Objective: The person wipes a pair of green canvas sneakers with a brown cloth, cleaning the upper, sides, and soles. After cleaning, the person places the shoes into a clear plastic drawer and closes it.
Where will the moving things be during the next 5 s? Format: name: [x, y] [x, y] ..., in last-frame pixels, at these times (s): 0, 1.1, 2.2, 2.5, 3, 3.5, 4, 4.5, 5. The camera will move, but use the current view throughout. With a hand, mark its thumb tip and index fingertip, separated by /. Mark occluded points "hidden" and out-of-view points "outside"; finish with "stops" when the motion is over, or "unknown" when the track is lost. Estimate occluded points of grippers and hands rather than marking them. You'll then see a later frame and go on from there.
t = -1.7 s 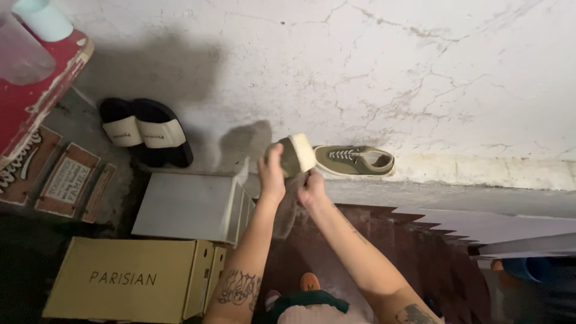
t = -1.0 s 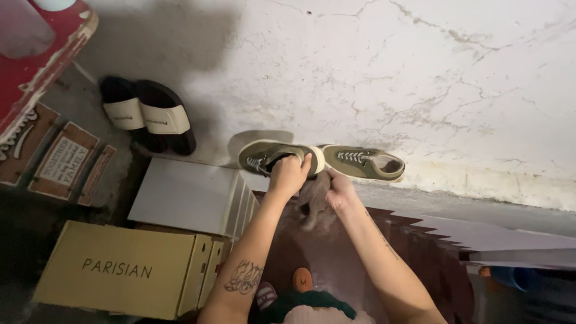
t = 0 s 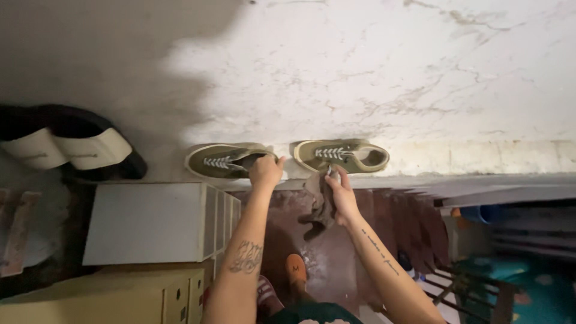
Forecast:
green canvas sneaker: [232, 161] [219, 167] stops
green canvas sneaker: [341, 156] [303, 176] [277, 199] [269, 196] [275, 192] [275, 213] [277, 209] [275, 218] [267, 166]
brown cloth: [320, 202] [325, 211] [271, 171] [278, 187] [296, 210] [309, 221] [304, 210] [309, 238] [313, 201]
left hand: [284, 158]/[274, 163] [300, 204]/[295, 176] [304, 215]/[260, 173] [294, 202]/[255, 175] [295, 216]/[252, 177] [291, 236]/[262, 181] [283, 229]/[262, 176] [291, 221]/[272, 163] [253, 198]/[261, 197]
right hand: [329, 178]/[334, 168] [346, 188]/[338, 174] [277, 176]/[270, 168] [280, 199]/[279, 180] [278, 164]/[275, 156] [272, 156]/[260, 166] [296, 157]/[274, 157] [275, 204]/[279, 179] [345, 148]/[356, 135]

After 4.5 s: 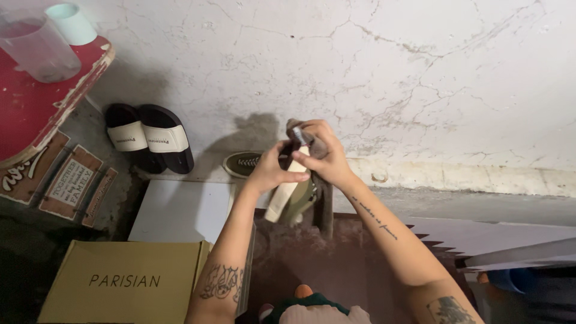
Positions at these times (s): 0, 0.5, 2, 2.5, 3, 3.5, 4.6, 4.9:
green canvas sneaker: [293, 184] [291, 149] [261, 170] [268, 164] [264, 166] [269, 171] [266, 185] [272, 187]
brown cloth: [320, 180] [323, 168] [301, 194] [306, 159] [296, 177] [309, 194] [302, 179] [304, 193]
left hand: [307, 177]/[295, 142] [279, 168]/[283, 172] [255, 166]/[271, 162] [252, 164]/[266, 153] [251, 165]/[265, 153] [255, 148]/[255, 147] [286, 153]/[290, 165] [288, 158]/[290, 175]
right hand: [297, 153]/[302, 133] [348, 126]/[357, 120] [293, 164]/[289, 148] [317, 157]/[308, 145] [304, 163]/[303, 144] [321, 177]/[310, 181] [299, 142]/[292, 145] [303, 136]/[292, 144]

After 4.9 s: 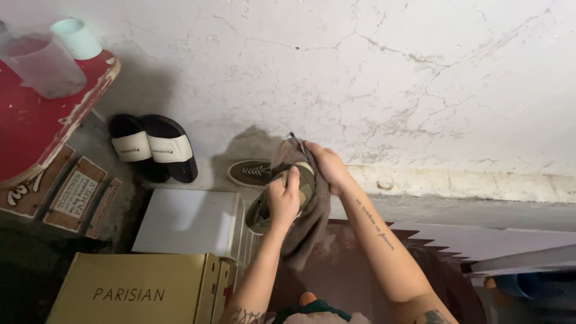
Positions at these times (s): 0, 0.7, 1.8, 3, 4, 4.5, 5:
green canvas sneaker: [277, 198] [267, 196] [249, 178] [271, 179] [306, 169] [305, 161] [298, 160]
brown cloth: [309, 202] [310, 188] [313, 208] [321, 174] [333, 187] [330, 152] [329, 176]
left hand: [293, 168]/[295, 185] [293, 160]/[296, 178] [303, 158]/[298, 171] [271, 178]/[276, 174] [331, 200]/[324, 184] [328, 200]/[321, 186] [318, 188]/[315, 178]
right hand: [307, 145]/[296, 153] [292, 147]/[291, 154] [303, 147]/[295, 158] [343, 149]/[328, 142] [319, 113]/[323, 79] [321, 143]/[329, 107] [306, 140]/[318, 103]

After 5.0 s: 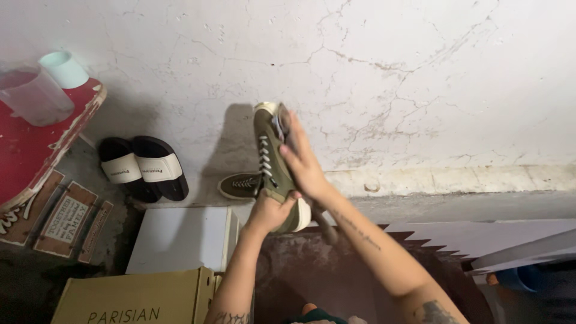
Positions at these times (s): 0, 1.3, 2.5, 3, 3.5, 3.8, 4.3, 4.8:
green canvas sneaker: [277, 167] [278, 167] [268, 166] [286, 161] [286, 171] [288, 160] [284, 166] [247, 164]
brown cloth: [306, 180] [300, 191] [326, 179] [349, 152] [332, 166] [315, 130] [311, 149] [287, 192]
left hand: [299, 193]/[295, 183] [294, 157]/[291, 158] [207, 157]/[224, 144] [289, 169]/[290, 165] [287, 165]/[289, 156] [268, 158]/[289, 150] [274, 162]/[285, 156] [237, 168]/[248, 158]
right hand: [280, 147]/[289, 112] [293, 132]/[287, 129] [339, 182]/[338, 160] [358, 122]/[351, 127] [334, 116]/[330, 123] [314, 146]/[324, 113] [309, 131]/[316, 102] [298, 197]/[297, 172]

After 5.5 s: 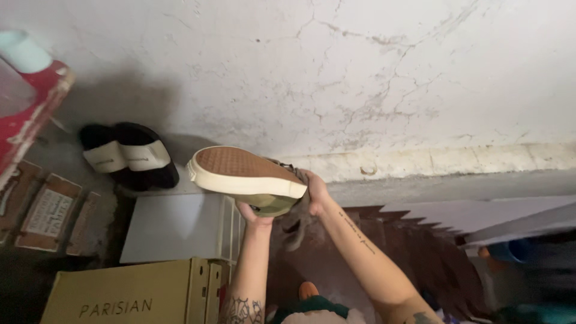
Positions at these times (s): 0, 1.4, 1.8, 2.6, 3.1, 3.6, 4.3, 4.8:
green canvas sneaker: hidden [229, 166] [220, 171] [221, 172] [213, 181] [220, 218] [277, 258] [305, 275]
green canvas sneaker: [250, 178] [239, 223] [234, 213] [224, 203] [224, 211] [236, 236] [272, 272] [297, 297]
brown cloth: [297, 212] [304, 176] stops
left hand: [237, 181]/[251, 169] [218, 225]/[222, 214] [220, 214]/[224, 201] [223, 194]/[233, 186] [221, 209]/[228, 204] [211, 242]/[215, 237] [239, 272]/[241, 266] [263, 297]/[265, 292]
right hand: [304, 169]/[288, 170] [255, 186]/[256, 182] [247, 196]/[248, 195] [247, 205]/[244, 191] [241, 198]/[238, 191] [243, 219]/[240, 213] [287, 259]/[286, 250] [311, 288]/[311, 278]

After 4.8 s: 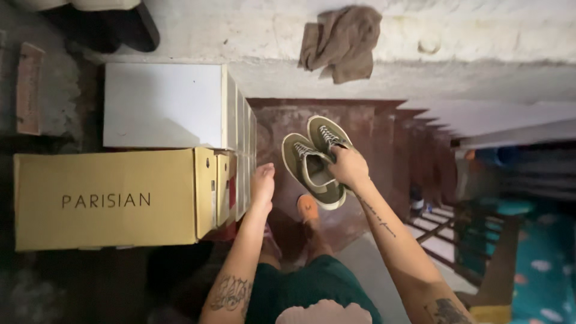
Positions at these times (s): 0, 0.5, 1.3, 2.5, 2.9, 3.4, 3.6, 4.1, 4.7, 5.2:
green canvas sneaker: [332, 147] [313, 163] [299, 160] [324, 155] [325, 160] [336, 158] [340, 160] [340, 160] [340, 161] [353, 140]
green canvas sneaker: [312, 170] [297, 182] [289, 180] [306, 167] [309, 169] [321, 168] [325, 168] [325, 168] [325, 172] [333, 155]
clear plastic drawer: hidden hidden [248, 177] [262, 172] [274, 174] [280, 177] [280, 177] [284, 172] stops
left hand: [272, 167]/[273, 163] [274, 192]/[270, 191] [257, 189]/[250, 184] [279, 175]/[272, 175] [300, 181]/[299, 181] [316, 183]/[313, 184] [311, 183]/[312, 182] [279, 188]/[273, 175] [285, 192]/[275, 182] [292, 195]/[289, 201]
right hand: [331, 163]/[331, 153] [314, 178]/[311, 171] [311, 182]/[302, 169] [322, 176]/[322, 167] [325, 179]/[328, 174] [332, 179]/[340, 170] [314, 182]/[320, 176] [311, 186]/[315, 183] [338, 178]/[342, 174] [350, 166]/[351, 161]

